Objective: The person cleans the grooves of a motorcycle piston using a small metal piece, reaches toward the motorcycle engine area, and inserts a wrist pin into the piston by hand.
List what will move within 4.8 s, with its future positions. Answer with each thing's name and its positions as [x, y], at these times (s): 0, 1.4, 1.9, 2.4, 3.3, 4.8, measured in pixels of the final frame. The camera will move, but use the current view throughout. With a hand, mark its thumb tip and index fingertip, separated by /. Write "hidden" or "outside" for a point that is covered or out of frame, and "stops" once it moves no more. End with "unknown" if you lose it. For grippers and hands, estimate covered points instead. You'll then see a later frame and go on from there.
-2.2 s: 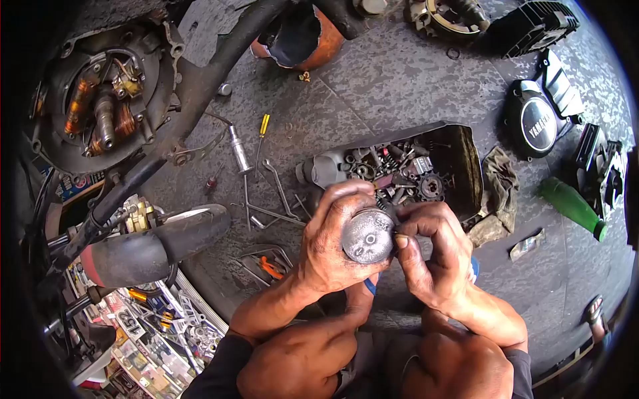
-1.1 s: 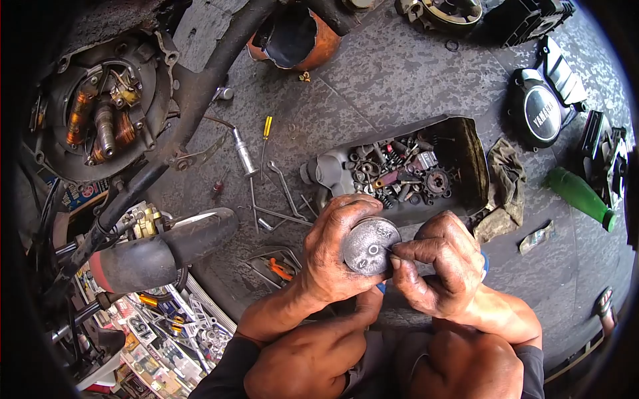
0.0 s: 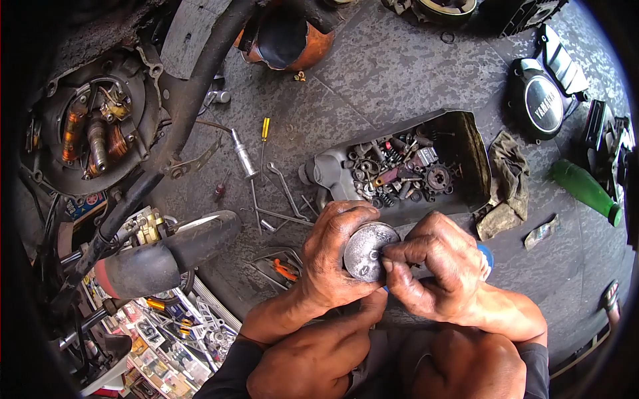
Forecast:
small thin metal scraper piece: [380, 255] [400, 242] [401, 239] [404, 241] [401, 245] [381, 242]
steel wrist pin: hidden [395, 277] [389, 294] hidden hidden hidden
left hand: [396, 262]/[371, 213] [387, 278]/[391, 225] [386, 285]/[373, 218] [381, 275]/[389, 218] [373, 286]/[388, 222] [390, 260]/[362, 214]
right hand: [390, 262]/[394, 254] [403, 249]/[408, 240] [402, 244]/[405, 237] [401, 249]/[405, 240] [399, 257]/[402, 243] [390, 254]/[391, 236]

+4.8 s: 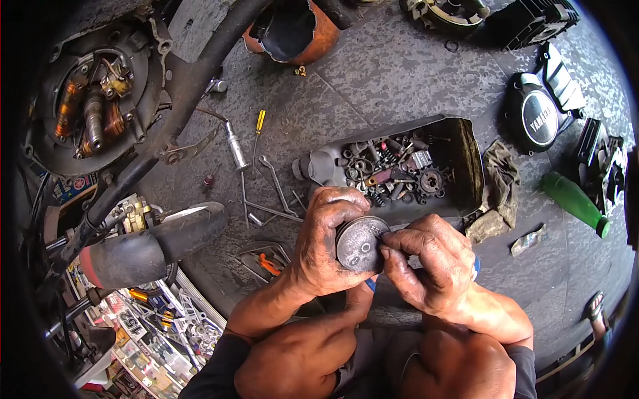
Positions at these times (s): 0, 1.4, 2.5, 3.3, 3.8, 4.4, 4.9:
small thin metal scraper piece: [379, 240] hidden [388, 253] [378, 258] hidden hidden [377, 251]
left hand: [383, 259]/[362, 211] [390, 257]/[369, 213] [381, 270]/[362, 211] [385, 271]/[367, 213] [383, 265]/[375, 211] [381, 260]/[377, 206] [383, 258]/[376, 202]
right hand: [387, 252]/[390, 235] [386, 257]/[388, 243] [393, 260]/[398, 253] [388, 266]/[389, 252] [389, 254]/[393, 240] [385, 261]/[387, 252] [383, 263]/[388, 252]

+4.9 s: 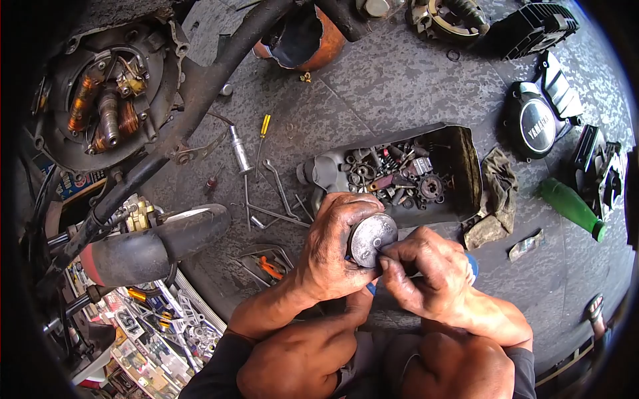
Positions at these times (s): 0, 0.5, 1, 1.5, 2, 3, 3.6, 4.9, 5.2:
gray metal piston: [372, 240] [373, 239] [374, 241] [374, 240] [378, 237] [373, 225] [372, 232] [376, 241] [375, 244]
small thin metal scraper piece: [379, 252] [387, 241] [381, 247] [386, 240] [392, 234] [403, 223] [407, 231] hidden [394, 256]
steel wrist pin: hidden hidden hidden hidden hidden [401, 255] [405, 241] hidden hidden
left hand: [385, 260]/[379, 206] [384, 257]/[380, 206] [385, 257]/[381, 206] [383, 254]/[383, 206] [380, 259]/[382, 208] [381, 241]/[383, 199] [384, 260]/[372, 197] [377, 265]/[379, 208] [380, 267]/[379, 211]
right hand: [385, 263]/[390, 253] [389, 258]/[394, 249] [389, 259]/[392, 247] [392, 253]/[398, 241] [384, 269]/[386, 263] [404, 228]/[406, 228] [414, 236]/[422, 227] [396, 264]/[401, 243] [398, 267]/[402, 251]

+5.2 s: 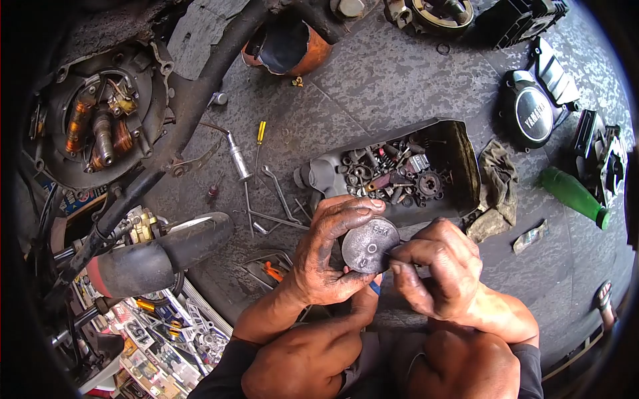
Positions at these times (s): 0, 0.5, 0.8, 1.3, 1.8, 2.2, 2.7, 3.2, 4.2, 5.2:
small thin metal scraper piece: [388, 256] [400, 243] [395, 239] [389, 250] [398, 242] [405, 235] [396, 237] [377, 256] hidden [390, 248]
steel wrist pin: hidden [400, 248] hidden hidden hidden [403, 243] [399, 270] [380, 196] hidden [389, 204]
left hand: [378, 268]/[371, 212] [380, 269]/[368, 209] [381, 268]/[370, 209] [379, 272]/[372, 211] [380, 271]/[373, 215] [381, 268]/[368, 212] [390, 280]/[371, 212] [374, 275]/[385, 216] unknown
right hand: [394, 268]/[397, 252] [404, 250]/[411, 237] [405, 244]/[409, 238] [399, 259]/[400, 243] [406, 242]/[409, 231] [408, 244]/[416, 235] [400, 242]/[404, 235] [389, 267]/[388, 252] [383, 271]/[382, 257] [400, 255]/[402, 248]

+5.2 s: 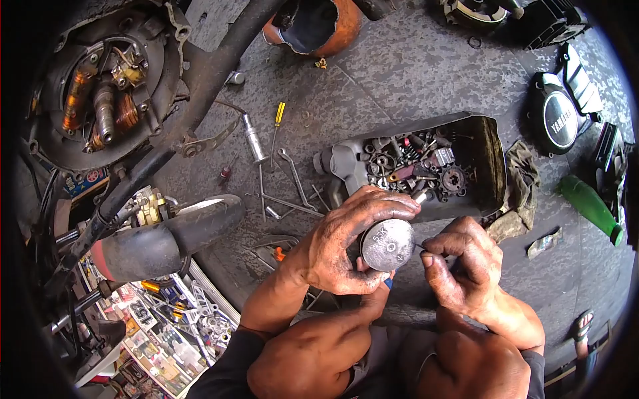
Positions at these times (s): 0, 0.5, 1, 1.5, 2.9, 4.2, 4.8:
gray metal piston: [386, 244] [392, 247] [394, 245] [396, 243] [397, 240] stops
small thin metal scraper piece: [418, 246] [401, 242] [405, 238] [404, 233] [404, 237] [401, 242] [406, 240]
steel wrist pin: [419, 199] [419, 195] [419, 196] [420, 196] [416, 190] [414, 187] [420, 190]
right hand: [427, 254]/[431, 247] [407, 254]/[413, 244] [411, 251]/[417, 239] [411, 247]/[417, 234] [409, 252]/[413, 239] [409, 250]/[415, 239] [414, 249]/[420, 240]

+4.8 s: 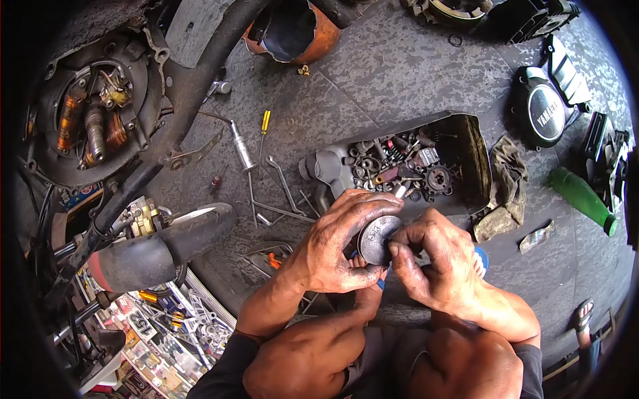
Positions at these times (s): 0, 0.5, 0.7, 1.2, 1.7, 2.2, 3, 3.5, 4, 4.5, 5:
gray metal piston: [380, 240] [375, 246] [373, 248] [376, 252] [378, 253] [381, 252] [369, 243] [368, 245] [369, 224] [391, 216] [389, 219]
small thin metal scraper piece: [387, 241] [407, 229] [400, 239] [393, 254] [388, 262] [391, 258] [397, 251] [391, 257] [401, 238] [438, 208] [435, 209]
steel wrist pin: [400, 192] [405, 198] [405, 200] [406, 201] [410, 206] [406, 203] [391, 188] [390, 189] [344, 188] [331, 190] hidden
left hand: [376, 267]/[396, 207] [373, 274]/[396, 213] [370, 278]/[395, 217] [372, 275]/[399, 219] [375, 280]/[400, 222] [374, 280]/[401, 220] [371, 271]/[385, 210] [368, 276]/[385, 212] [400, 245]/[350, 195] [400, 246]/[359, 207] [400, 251]/[356, 211]
right hand: [396, 250]/[401, 241] [413, 240]/[420, 230] [409, 247]/[414, 234] [398, 262]/[402, 248] [395, 265]/[398, 256] [393, 268]/[391, 257] [402, 256]/[409, 248] [399, 261]/[403, 256] [405, 241]/[406, 236] [449, 209]/[439, 209] [446, 210]/[436, 208]

